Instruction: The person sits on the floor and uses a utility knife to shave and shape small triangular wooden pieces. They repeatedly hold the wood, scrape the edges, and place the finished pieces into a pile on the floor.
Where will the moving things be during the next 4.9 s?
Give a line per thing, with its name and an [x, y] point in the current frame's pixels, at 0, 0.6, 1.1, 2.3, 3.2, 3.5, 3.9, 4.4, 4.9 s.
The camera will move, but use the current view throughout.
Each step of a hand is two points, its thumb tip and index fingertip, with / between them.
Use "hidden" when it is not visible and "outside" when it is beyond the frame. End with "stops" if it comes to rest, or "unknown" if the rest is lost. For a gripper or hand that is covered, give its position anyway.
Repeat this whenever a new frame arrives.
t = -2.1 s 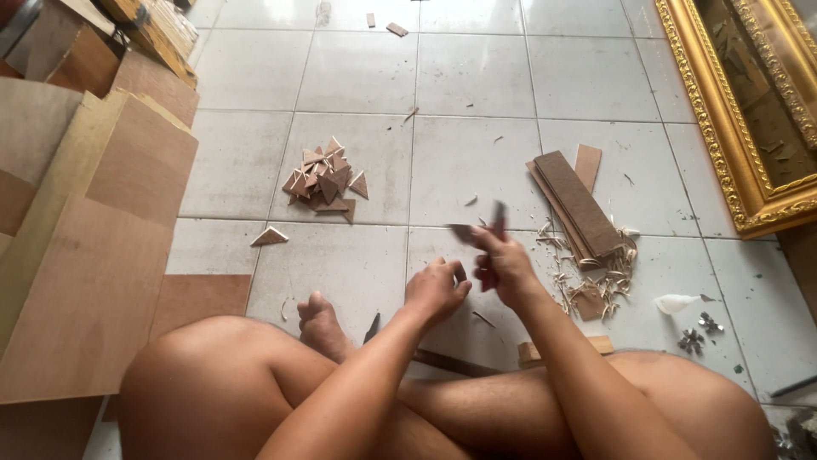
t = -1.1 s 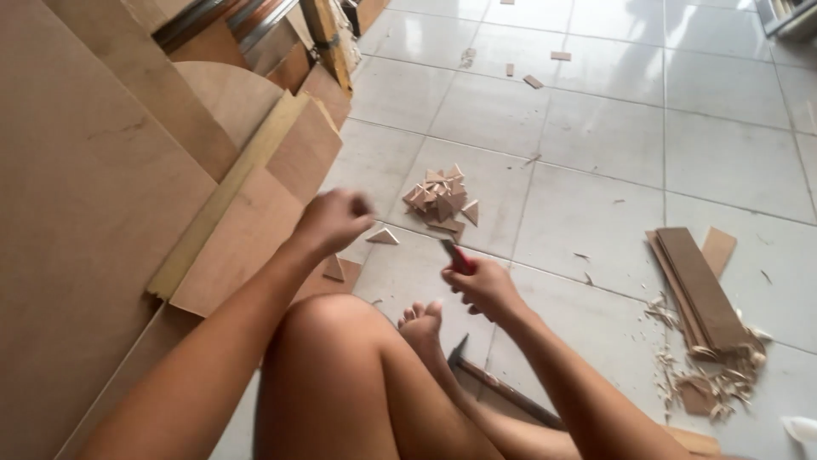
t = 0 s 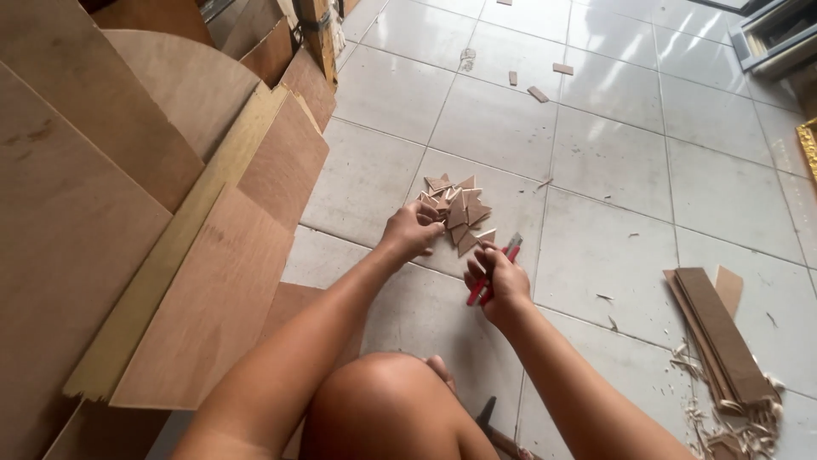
red utility knife: [494, 270] [785, 410] [781, 377] hidden [709, 385] [600, 338] [704, 372] [680, 386] [640, 364]
brown plywood strip: [724, 335] [724, 335] [718, 333] [611, 353] [553, 291] [543, 277] [564, 340] [548, 339] [547, 354]
left hand: [445, 227]/[437, 216] outside/[775, 396] [627, 377]/[603, 369] [597, 391]/[632, 329] [577, 325]/[535, 300] [583, 305]/[534, 288] [584, 376]/[566, 333] [557, 365]/[568, 340] [597, 381]/[592, 355]
right hand: [485, 251]/[485, 246] [734, 407]/[738, 398] [741, 391]/[768, 368] [665, 415]/[680, 357] [688, 376]/[678, 349] [600, 326]/[595, 303] [704, 357]/[692, 348] [671, 380]/[661, 377] [649, 375]/[640, 373]

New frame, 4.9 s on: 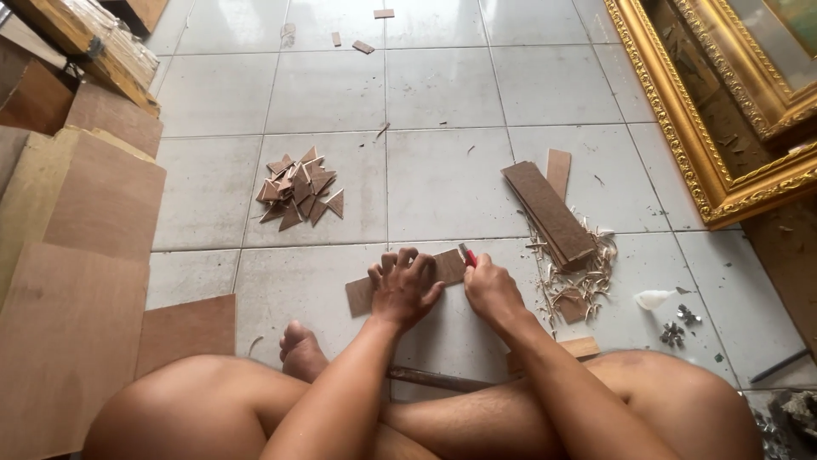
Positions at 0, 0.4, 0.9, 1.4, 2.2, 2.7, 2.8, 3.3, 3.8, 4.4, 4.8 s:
red utility knife: [471, 259] [466, 261] [469, 271] [501, 271] [581, 251] [493, 266] [497, 264] [470, 259] [454, 260] [456, 273] [471, 303]
brown plywood strip: [406, 281] [406, 281] [408, 283] [409, 288] [402, 296] [411, 279] [416, 272] stops
left hand: [440, 287]/[431, 267] [445, 283]/[432, 266] [445, 282]/[429, 268] [448, 286]/[426, 245] [436, 270]/[421, 272] [456, 273]/[440, 233] [444, 287]/[440, 240] [438, 282]/[438, 262] [439, 280]/[432, 267] stops
right hand: [474, 266]/[478, 267] [470, 269]/[476, 271] [472, 286]/[479, 288] [485, 283]/[491, 284] [561, 266]/[577, 250] [470, 273]/[473, 265] [472, 271]/[479, 264] [463, 268]/[466, 268] [458, 274]/[466, 270] [462, 293]/[469, 282] [472, 321]/[482, 314]

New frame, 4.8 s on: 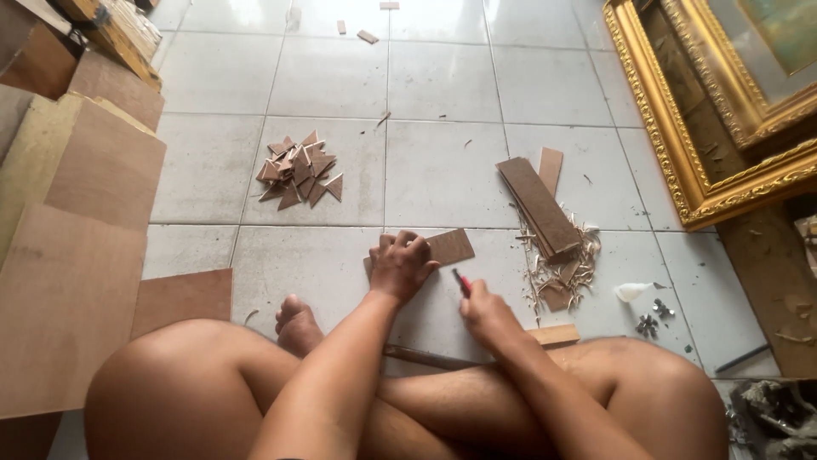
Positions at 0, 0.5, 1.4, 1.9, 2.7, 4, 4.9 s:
red utility knife: [465, 286] [478, 251] [528, 245] [465, 255] [444, 254] [488, 239] [532, 239]
brown plywood strip: [419, 256] [418, 270] [421, 264] [431, 259] [428, 256] [430, 258] [438, 264]
square plywood piece: hidden hidden hidden hidden hidden [464, 250] [513, 251]
left hand: [433, 264]/[424, 252] [429, 263]/[427, 259] [423, 281]/[422, 240] [427, 271]/[430, 257] [431, 269]/[422, 259] [437, 252]/[434, 254] [444, 242]/[443, 219]
right hand: [465, 303]/[474, 297] [467, 262]/[469, 259] [506, 239]/[515, 239] [457, 265]/[463, 263] [451, 269]/[456, 268] [471, 253]/[479, 244] [514, 243]/[522, 241]

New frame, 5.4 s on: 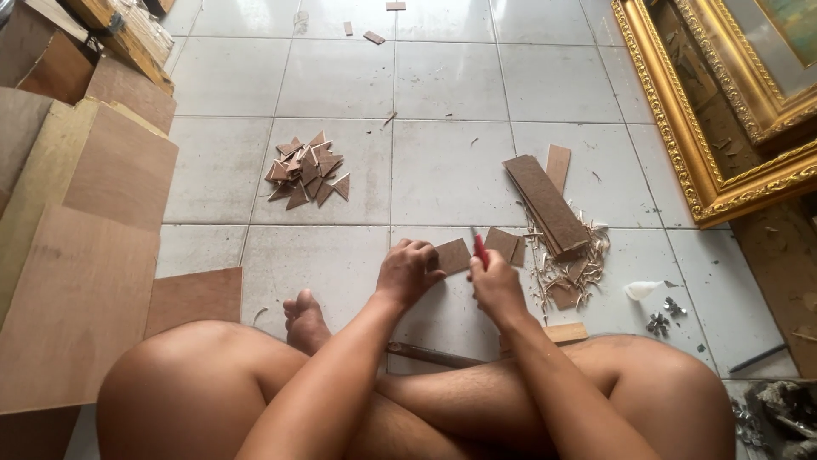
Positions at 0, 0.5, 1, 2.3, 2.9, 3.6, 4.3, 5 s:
red utility knife: [480, 250] [459, 255] [461, 255] [477, 260] [500, 252] [469, 245] [453, 250] [452, 252]
narrow plywood offcut: hidden hidden hidden [457, 274] [506, 270] [560, 266] stops
left hand: [440, 273]/[433, 267] [441, 274]/[435, 265] [444, 271]/[431, 268] [440, 270]/[445, 262] [422, 267]/[425, 250] [418, 267]/[428, 257] [439, 266]/[437, 263] [441, 267]/[435, 265]
right hand: [473, 262]/[473, 262] [463, 270]/[470, 265] [465, 268]/[473, 268] [461, 274]/[467, 273] [483, 266]/[488, 265] [466, 255]/[471, 255] [454, 263]/[463, 263] [455, 264]/[464, 265]

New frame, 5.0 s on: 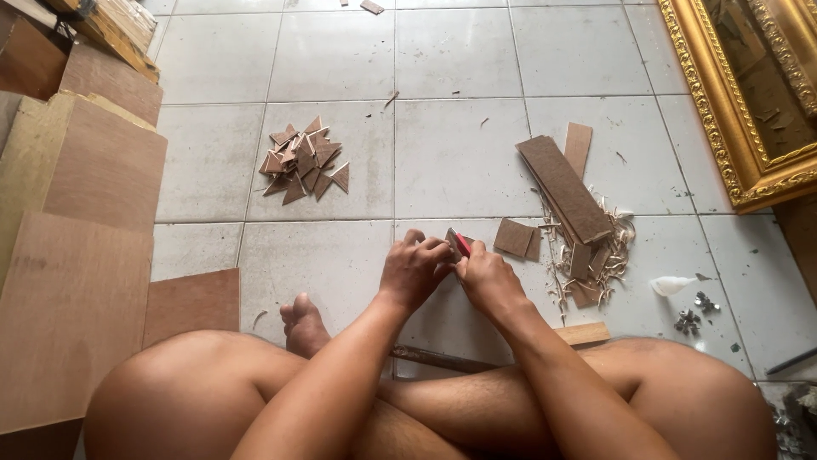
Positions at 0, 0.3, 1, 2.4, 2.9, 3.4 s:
red utility knife: [462, 247] [462, 246] [466, 255] [483, 240] [472, 241] [469, 243]
left hand: [450, 264]/[443, 261] [450, 265]/[443, 261] [457, 262]/[440, 258] [437, 258]/[448, 238] [449, 258]/[449, 255] [459, 258]/[451, 256]
right hand: [465, 260]/[475, 260] [466, 260]/[474, 260] [475, 273]/[480, 271] [480, 253]/[485, 249] [474, 257]/[482, 253] [469, 257]/[478, 258]

